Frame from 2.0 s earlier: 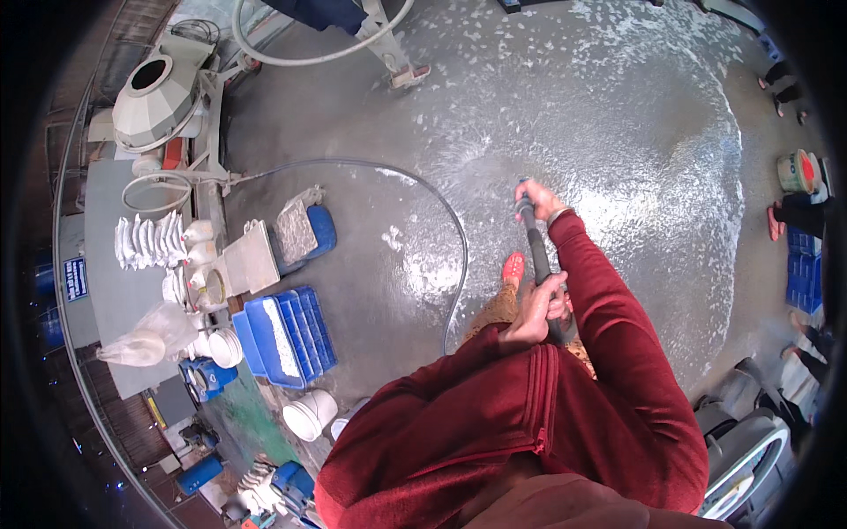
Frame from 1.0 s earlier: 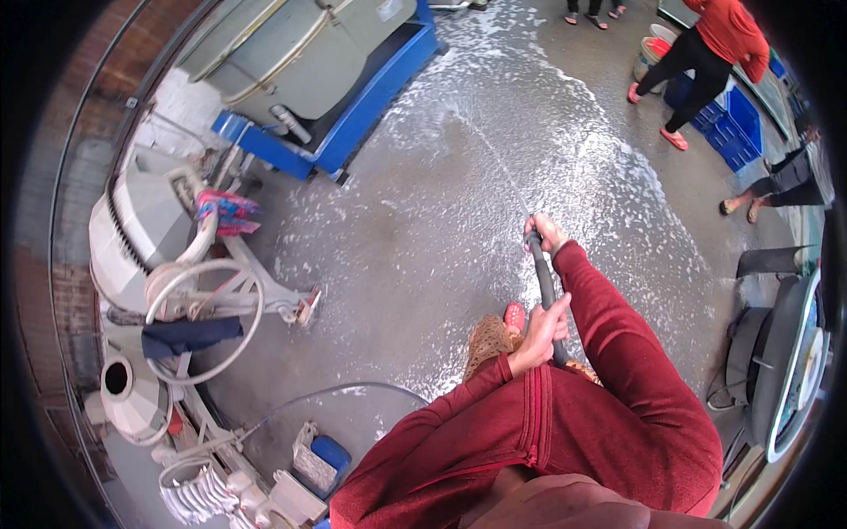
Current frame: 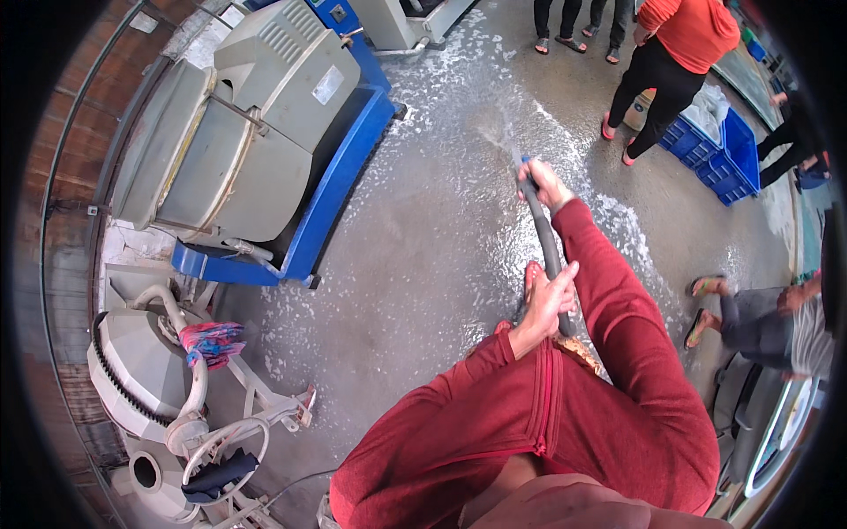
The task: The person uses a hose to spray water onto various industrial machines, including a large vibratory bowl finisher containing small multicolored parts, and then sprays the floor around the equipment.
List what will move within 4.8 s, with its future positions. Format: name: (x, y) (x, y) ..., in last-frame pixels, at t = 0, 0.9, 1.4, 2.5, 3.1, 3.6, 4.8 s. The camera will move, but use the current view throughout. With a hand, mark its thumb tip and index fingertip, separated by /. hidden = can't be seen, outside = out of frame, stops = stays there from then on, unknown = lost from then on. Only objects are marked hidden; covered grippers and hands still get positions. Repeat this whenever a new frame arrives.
gray water hose with blue valve nozzle: (545, 235) (506, 100) (519, 171) (573, 393) (639, 389) (629, 450) hidden
left hand: (572, 265)/(565, 283) (522, 101)/(514, 116) (531, 142)/(521, 155) (570, 420)/(568, 404) (632, 402)/(627, 395) (603, 473)/(612, 460) unknown
right hand: (523, 168)/(522, 177) (492, 75)/(491, 77) (530, 161)/(525, 167) (589, 414)/(587, 409) (637, 418)/(639, 413) (659, 454)/(648, 457) unknown

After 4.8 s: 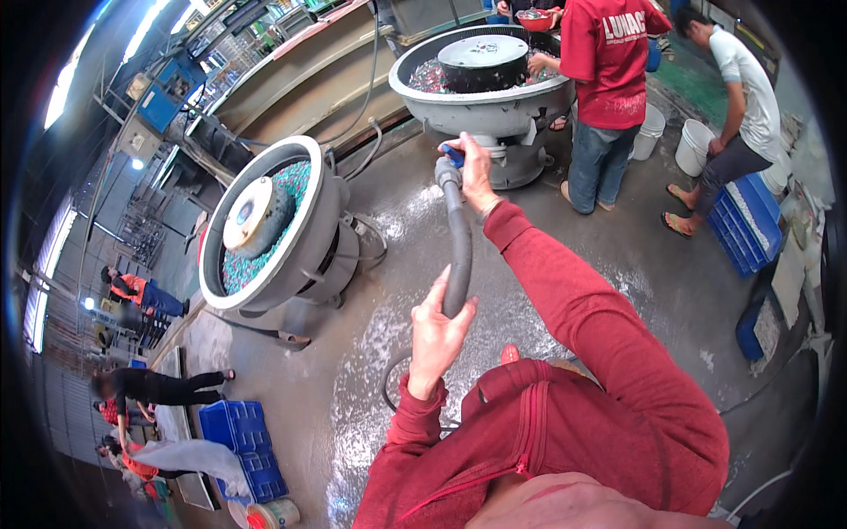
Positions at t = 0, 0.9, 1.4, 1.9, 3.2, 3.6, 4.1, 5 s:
gray water hose with blue valve nozzle: (461, 238) (493, 95) stops
left hand: (471, 302)/(451, 266) (514, 110)/(498, 101) (506, 107)/(492, 98) (505, 115)/(491, 104) (510, 114)/(495, 105) stops
right hand: (464, 134)/(442, 150) (476, 66)/(473, 70) (471, 70)/(470, 74) stops

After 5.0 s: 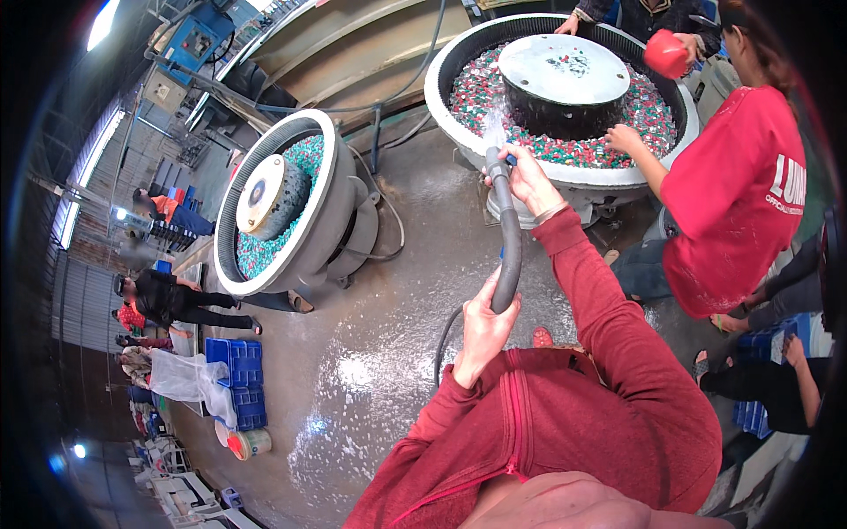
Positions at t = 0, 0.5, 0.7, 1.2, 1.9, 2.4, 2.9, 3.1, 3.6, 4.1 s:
gray water hose with blue valve nozzle: (511, 234) (509, 217) (509, 221) (510, 216) (504, 216) (506, 213) (510, 246) (515, 244) (516, 240) (516, 232)
left hand: (516, 296)/(502, 262) (514, 290)/(501, 254) (511, 291)/(499, 256) (511, 290)/(501, 253) (512, 282)/(497, 249) (523, 279)/(502, 247) (517, 300)/(496, 269) (518, 300)/(498, 270) (523, 298)/(497, 265) (531, 290)/(501, 253)

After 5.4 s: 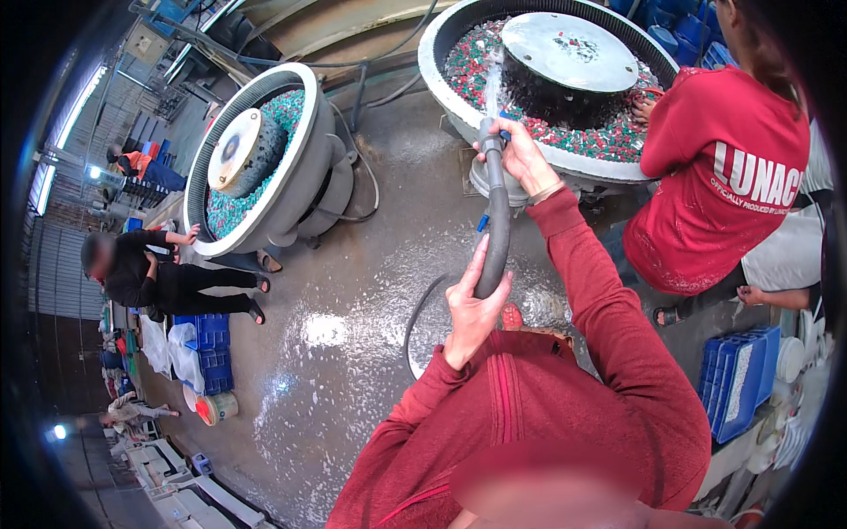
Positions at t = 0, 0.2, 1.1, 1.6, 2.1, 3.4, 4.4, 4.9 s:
gray water hose with blue valve nozzle: (499, 216) (497, 211) (509, 201) (497, 193) (488, 185) (517, 175) (527, 183) (509, 179)
left hand: (508, 275)/(485, 237) (509, 270)/(483, 233) (511, 251)/(493, 219) (503, 243)/(483, 214) (496, 236)/(475, 206) (533, 217)/(511, 185) (530, 222)/(514, 192) (515, 233)/(497, 200)
right hand: (493, 126)/(490, 127) (488, 123)/(485, 124) (502, 119)/(499, 122) (511, 112)/(512, 111) (502, 105)/(500, 98) (512, 105)/(509, 100) (532, 120)/(536, 116) (520, 113)/(518, 104)

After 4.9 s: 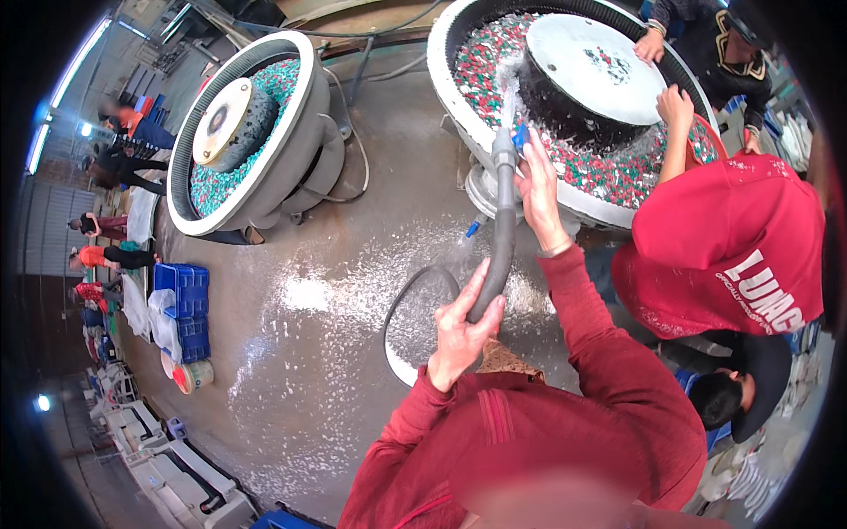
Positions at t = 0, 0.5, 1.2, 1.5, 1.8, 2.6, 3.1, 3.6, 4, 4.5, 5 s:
gray water hose with blue valve nozzle: (504, 231) (512, 258) (507, 280) (474, 309) (458, 315) (510, 261) (502, 251) (465, 268) (425, 329) (338, 425) (303, 474)
left hand: (500, 302)/(485, 262) (508, 332)/(491, 296) (499, 354)/(483, 318) (458, 384)/(440, 351) (442, 387)/(422, 354) (487, 320)/(481, 280) (494, 308)/(481, 271) (465, 329)/(444, 297) (420, 390)/(399, 362) (332, 468)/(321, 449) (298, 505)/(297, 493)
right hand: (532, 148)/(532, 131) (533, 166)/(533, 142) (532, 181)/(533, 154) (510, 203)/(516, 170) (496, 207)/(505, 172) (559, 190)/(562, 177) (533, 173)/(533, 159) (484, 183)/(489, 152) (453, 242)/(429, 223) (306, 369)/(312, 356) (281, 467)/(292, 453)

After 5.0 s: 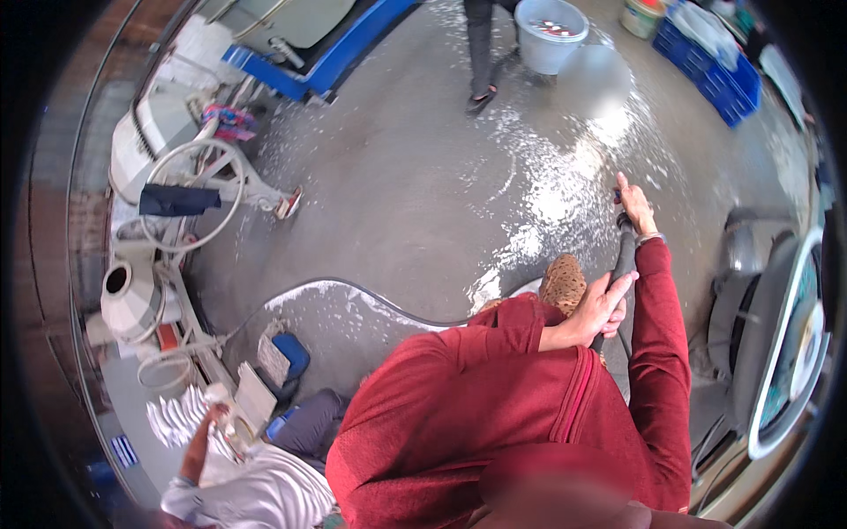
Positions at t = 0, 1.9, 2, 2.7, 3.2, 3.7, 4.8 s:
gray water hose with blue valve nozzle: (625, 255) outside outside outside outside outside (296, 71)
left hand: (629, 278)/(637, 280) outside outside outside outside outside (301, 60)/(299, 61)
right hand: (621, 172)/(619, 192) outside outside outside outside outside (287, 79)/(289, 81)

